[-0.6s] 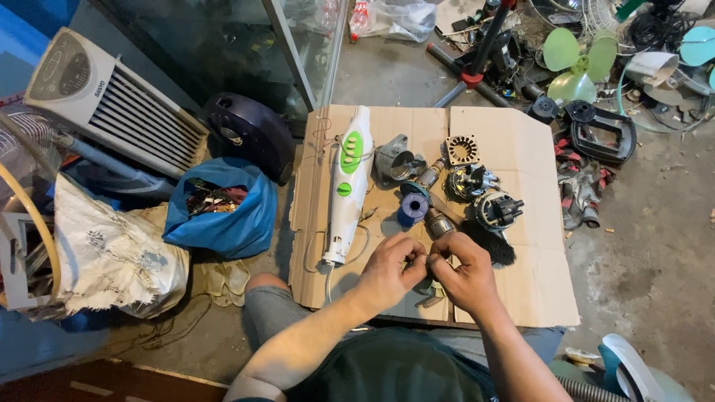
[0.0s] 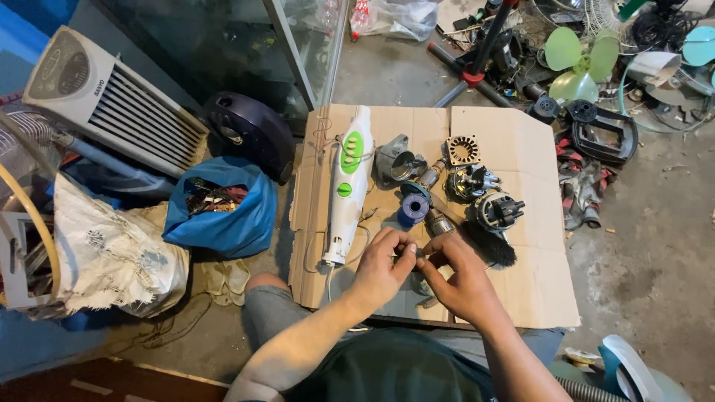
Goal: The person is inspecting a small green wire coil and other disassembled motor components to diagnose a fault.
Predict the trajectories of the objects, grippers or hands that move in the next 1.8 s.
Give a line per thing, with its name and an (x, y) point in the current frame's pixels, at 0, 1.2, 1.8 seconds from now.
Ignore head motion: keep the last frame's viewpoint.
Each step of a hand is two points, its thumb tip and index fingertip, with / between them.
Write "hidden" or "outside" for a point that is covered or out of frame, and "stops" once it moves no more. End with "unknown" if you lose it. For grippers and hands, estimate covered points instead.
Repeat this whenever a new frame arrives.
left hand: (413, 247)/(414, 249) (419, 255)/(423, 245) (419, 261)/(412, 246)

